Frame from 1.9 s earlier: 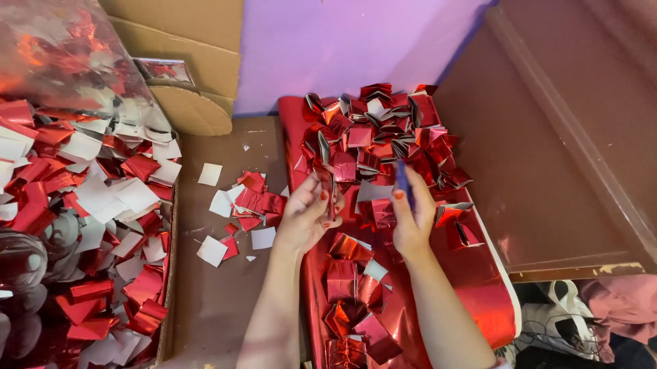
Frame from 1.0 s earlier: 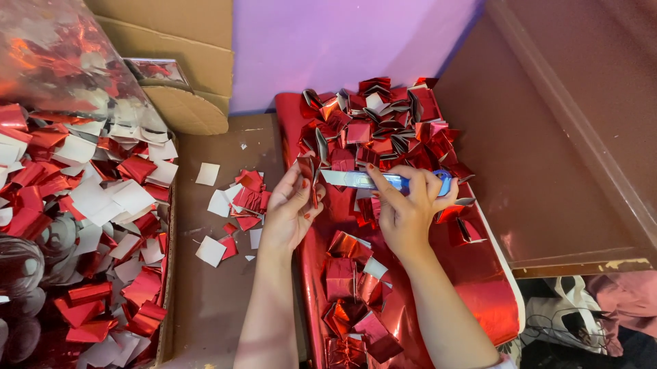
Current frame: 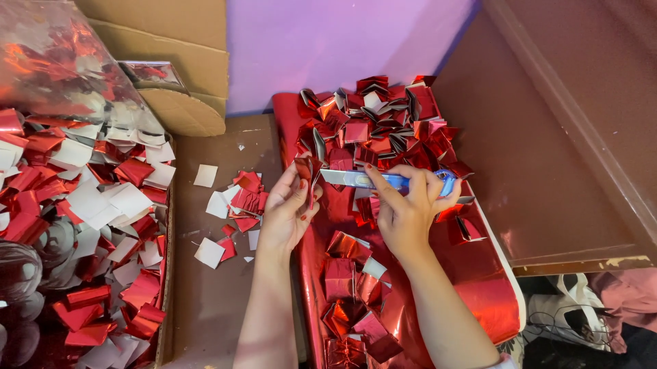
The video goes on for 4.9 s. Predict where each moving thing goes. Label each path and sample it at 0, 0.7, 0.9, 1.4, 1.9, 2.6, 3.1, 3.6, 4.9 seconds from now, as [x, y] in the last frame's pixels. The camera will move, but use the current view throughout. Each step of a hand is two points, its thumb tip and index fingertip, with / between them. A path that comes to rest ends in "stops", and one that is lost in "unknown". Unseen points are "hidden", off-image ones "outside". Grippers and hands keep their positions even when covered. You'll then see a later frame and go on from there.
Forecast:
folded red foil paper: [307, 177] [312, 177] [311, 177] [322, 182] [313, 176] [311, 173] [312, 174] [330, 191] [312, 177]
left hand: [305, 182]/[306, 156] [311, 182]/[305, 156] [310, 184]/[304, 164] [323, 190]/[318, 174] [311, 183]/[310, 169] [308, 179]/[309, 165] [308, 181]/[309, 169] [330, 196]/[328, 178] [306, 182]/[304, 169]

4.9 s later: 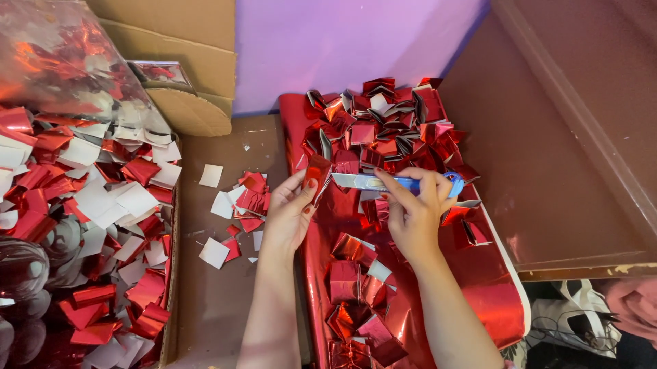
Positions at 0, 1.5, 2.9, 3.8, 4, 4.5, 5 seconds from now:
folded red foil paper: [318, 177] [321, 183] [327, 181] [328, 193] [329, 194] [335, 200] [334, 201]
left hand: [312, 182]/[310, 169] [313, 184]/[319, 178] [322, 187]/[319, 170] [327, 198]/[325, 177] [326, 199]/[324, 179] [334, 204]/[336, 183] [334, 208]/[322, 171]
right hand: [384, 183]/[374, 171] [387, 185]/[374, 173] [395, 187]/[378, 175] [397, 187]/[374, 178] [400, 186]/[377, 177] [395, 189]/[370, 180] [389, 193]/[371, 183]

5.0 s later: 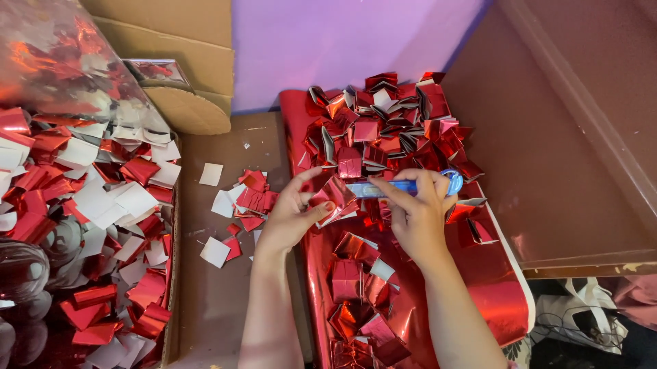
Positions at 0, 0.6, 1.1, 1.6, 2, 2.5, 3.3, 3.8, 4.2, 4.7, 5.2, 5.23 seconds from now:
blue utility knife: [397, 187] [394, 191] [399, 190] [427, 174] [407, 168] [395, 172] [380, 176] [376, 179] [380, 179] [377, 181] [394, 172] [394, 172]
folded red foil paper: [334, 199] [332, 196] [337, 202] [336, 197] [323, 175] [347, 181] [350, 185] [344, 194] [332, 195] [329, 196] [349, 191] [348, 190]
left hand: [333, 207]/[320, 169] [329, 202]/[315, 165] [334, 208]/[324, 169] [333, 204]/[323, 171] [318, 181]/[313, 164] [342, 191]/[341, 173] [331, 175]/[347, 164] [358, 195]/[329, 156] [335, 182]/[335, 162] [314, 182]/[318, 163] [345, 185]/[338, 154] [345, 186]/[337, 155]
right hand: [389, 191]/[370, 181] [378, 194]/[369, 179] [382, 193]/[371, 178] [413, 176]/[417, 156] [412, 175]/[401, 161] [361, 189]/[377, 182] [357, 194]/[362, 178] [349, 201]/[356, 189] [343, 201]/[360, 193] [346, 198]/[362, 195] [359, 188]/[376, 184] [359, 187]/[376, 183]

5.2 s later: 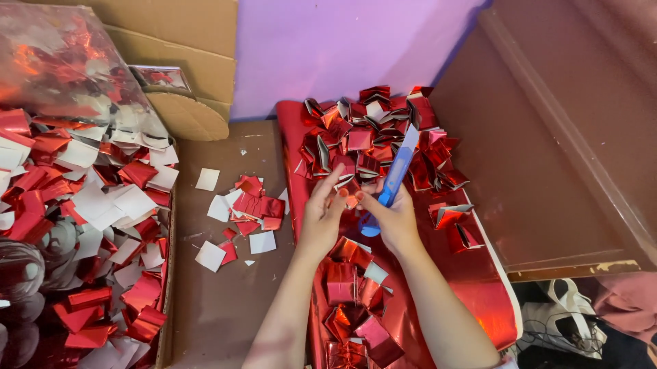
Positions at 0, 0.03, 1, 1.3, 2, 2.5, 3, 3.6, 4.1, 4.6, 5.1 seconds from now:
blue utility knife: [393, 180] [393, 180] [374, 180] [372, 179] [406, 183] [404, 183] [400, 183] [400, 182] [408, 182] [392, 188] [382, 197]
folded red foil paper: [350, 198] [349, 197] [345, 196] [342, 197] [338, 196] [339, 196] [339, 196] [339, 197] [341, 200] [339, 204] [334, 203]
left hand: [347, 191]/[341, 162] [347, 193]/[340, 162] [339, 204]/[344, 188] [337, 204]/[341, 191] [333, 200]/[338, 193] [333, 201]/[341, 193] [333, 203]/[341, 193] [332, 203]/[340, 195] [335, 205]/[342, 202] [330, 203]/[337, 202] [325, 201]/[334, 199]
right hand: [359, 195]/[376, 191] [359, 195]/[376, 191] [351, 204]/[363, 197] [351, 206]/[362, 199] [403, 186]/[388, 181] [401, 188]/[386, 183] [401, 190]/[381, 182] [402, 194]/[376, 184] [400, 198]/[373, 186] [387, 200]/[368, 191] [381, 210]/[363, 196]

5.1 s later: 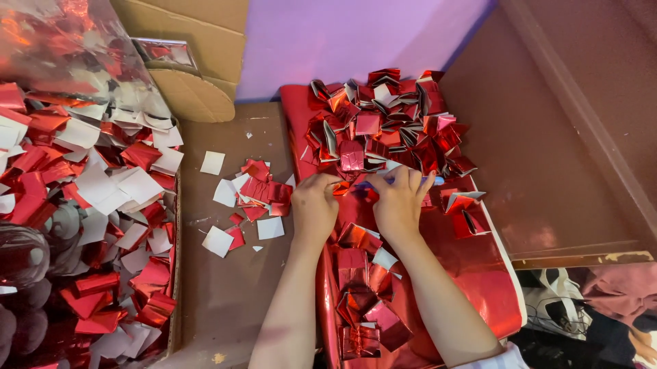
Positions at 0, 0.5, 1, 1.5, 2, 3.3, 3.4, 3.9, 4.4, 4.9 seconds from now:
blue utility knife: [388, 182] [392, 183] [409, 169] [409, 149] [403, 151] [405, 151] [404, 150] [402, 150] [401, 152] [396, 158]
folded red foil paper: [341, 188] [346, 184] [321, 160] [262, 163] [252, 167] [245, 170] [247, 170] [261, 167] [277, 162] [273, 159]
left hand: [332, 185]/[340, 184] [333, 181]/[346, 181] [315, 163]/[316, 156] [258, 173]/[252, 146] [231, 156]/[243, 151] [225, 165]/[238, 154] [233, 167]/[241, 159] [240, 160]/[259, 157] [271, 160]/[278, 156] [279, 159]/[276, 152]
right hand: [386, 196]/[368, 182] [389, 190]/[372, 176] [408, 168]/[393, 151] [408, 154]/[413, 148] [389, 166]/[406, 151] [397, 166]/[408, 152] [397, 166]/[408, 152] [394, 166]/[405, 151] [393, 167]/[403, 153] [392, 159]/[390, 153]

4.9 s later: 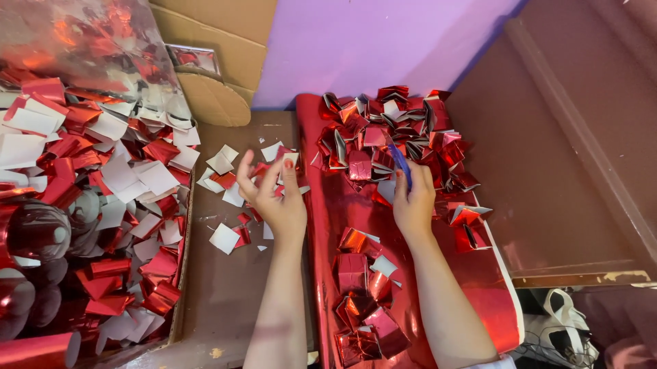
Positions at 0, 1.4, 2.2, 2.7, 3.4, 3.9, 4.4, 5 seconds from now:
blue utility knife: [402, 167] [396, 173] [411, 176] [405, 175] [407, 176] [396, 181] [391, 192] [393, 192]
folded red foil paper: [286, 161] [353, 182] [384, 180] [379, 180] [382, 175] [375, 181] [373, 186] [372, 195]
small red foil square: hidden [289, 185] [296, 185] [293, 165] [357, 189] [367, 185] [364, 189] [368, 197]
left hand: [292, 161]/[289, 155] [359, 189]/[362, 175] [290, 205]/[292, 177] [285, 175]/[289, 179] [350, 193]/[357, 177] [363, 190]/[361, 176] [354, 184]/[358, 172] [360, 200]/[382, 178]
right hand: [399, 168]/[397, 162] [372, 186]/[384, 175] [391, 187]/[392, 169] [386, 186]/[387, 170] [391, 173]/[392, 178] [377, 183]/[384, 187] [375, 192]/[377, 187] [378, 196]/[378, 184]

